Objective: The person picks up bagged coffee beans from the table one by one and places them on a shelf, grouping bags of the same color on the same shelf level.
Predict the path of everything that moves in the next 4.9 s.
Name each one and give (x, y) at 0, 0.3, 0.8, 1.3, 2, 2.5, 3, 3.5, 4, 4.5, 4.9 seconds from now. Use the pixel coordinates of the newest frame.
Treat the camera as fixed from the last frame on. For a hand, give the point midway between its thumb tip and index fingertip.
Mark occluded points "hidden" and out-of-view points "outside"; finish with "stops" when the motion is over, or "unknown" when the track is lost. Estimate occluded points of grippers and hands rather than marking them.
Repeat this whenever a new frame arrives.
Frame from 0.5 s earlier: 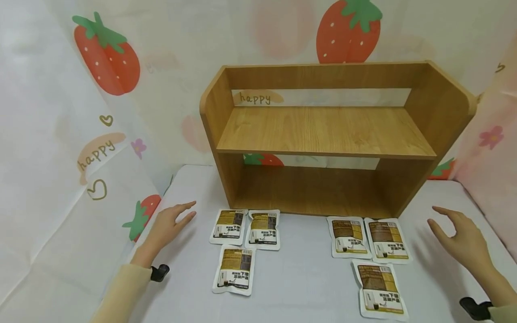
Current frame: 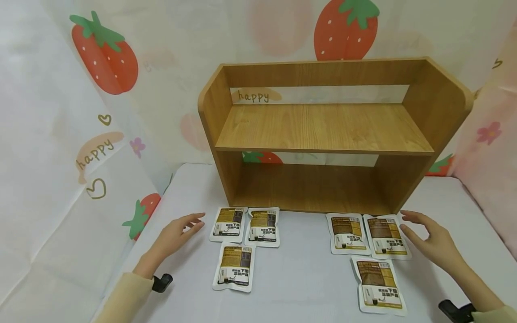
white and yellow coffee bag: (234, 267) (234, 267) (234, 267) (234, 267) (234, 267) (234, 267) (234, 267) (235, 270) (237, 270) (240, 261) (244, 247)
left hand: (206, 215) (210, 224) (214, 233) (214, 239) (219, 242) (221, 245) (223, 250) (224, 257) (226, 259) (229, 250) (233, 239)
right hand: (388, 216) (372, 220) (339, 229) (310, 239) (279, 242) (262, 249) (252, 255) (248, 266) (249, 265) (253, 256) (256, 243)

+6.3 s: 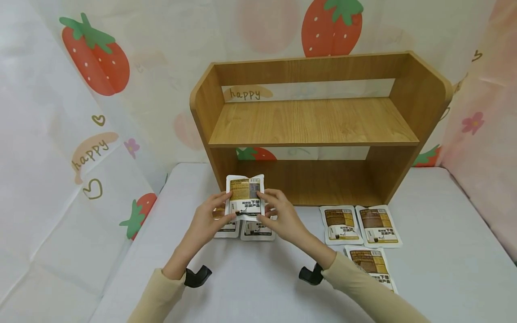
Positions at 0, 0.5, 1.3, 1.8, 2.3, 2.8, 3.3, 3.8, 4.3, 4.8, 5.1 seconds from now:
white and yellow coffee bag: (245, 196) (241, 183) (243, 159) (244, 145) (244, 134) (247, 129) stops
left hand: (233, 202) (230, 190) (231, 169) (231, 155) (232, 143) (236, 139) (235, 135) (237, 135) (238, 138) (234, 145) (229, 153)
right hand: (255, 202) (251, 191) (253, 171) (253, 158) (251, 148) (253, 140) (251, 139) (249, 139) (248, 140) (248, 146) (246, 153)

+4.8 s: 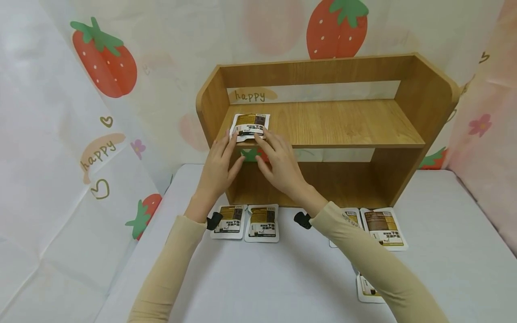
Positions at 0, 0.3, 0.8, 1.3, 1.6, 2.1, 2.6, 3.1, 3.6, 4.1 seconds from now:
left hand: (239, 146) (234, 154) (231, 168) (232, 184) (231, 192) (224, 204) (216, 211) (215, 216) (216, 219) (217, 221)
right hand: (253, 147) (251, 154) (249, 168) (247, 185) (246, 193) (247, 205) (243, 212) stops

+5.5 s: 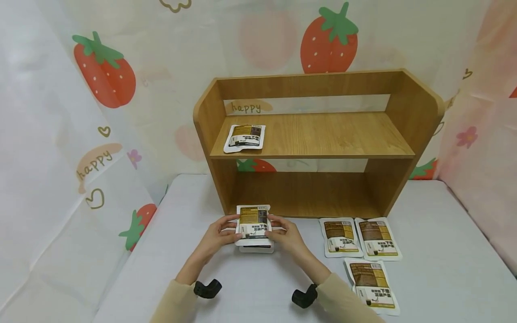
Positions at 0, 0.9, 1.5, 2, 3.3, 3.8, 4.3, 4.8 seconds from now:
white and yellow coffee bag: (253, 224) (278, 224) (290, 220) (296, 209) (303, 177) (306, 159) (304, 145) (305, 137)
left hand: (239, 221) (263, 221) (273, 217) (279, 208) (282, 180) (285, 166) (286, 156) (287, 148)
right hand: (264, 221) (287, 220) (299, 216) (306, 207) (314, 178) (315, 163) (314, 151) (313, 146)

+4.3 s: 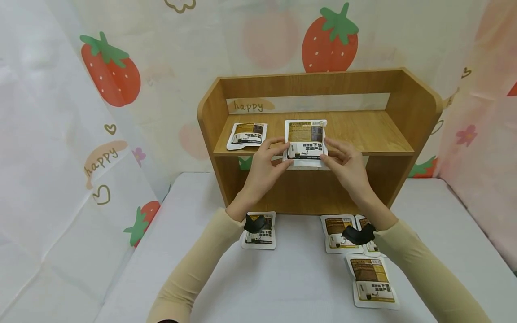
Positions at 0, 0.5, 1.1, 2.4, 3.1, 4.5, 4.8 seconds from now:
left hand: (287, 153) (289, 145) (293, 144) (293, 149) (287, 160) (262, 200) (258, 207)
right hand: (315, 148) (314, 143) (310, 142) (306, 145) (299, 160) (282, 200) (277, 207)

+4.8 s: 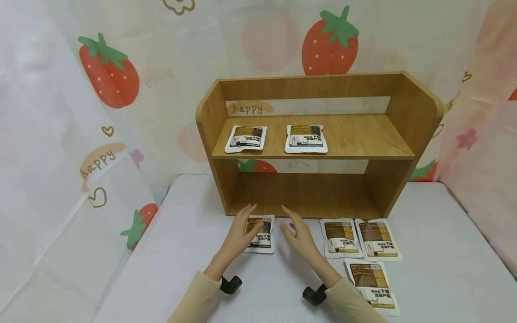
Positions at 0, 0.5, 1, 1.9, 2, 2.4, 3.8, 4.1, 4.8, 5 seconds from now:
white and yellow coffee bag: (260, 234) (260, 234) (259, 234) (266, 232) (268, 231) (277, 230) (315, 230) (321, 227) (337, 214) (342, 211)
left hand: (257, 210) (251, 221) (247, 227) (254, 229) (256, 228) (264, 226) (300, 226) (306, 224) (320, 214) (323, 211)
right hand: (276, 211) (271, 223) (267, 228) (273, 231) (276, 231) (285, 229) (320, 230) (327, 228) (342, 218) (346, 215)

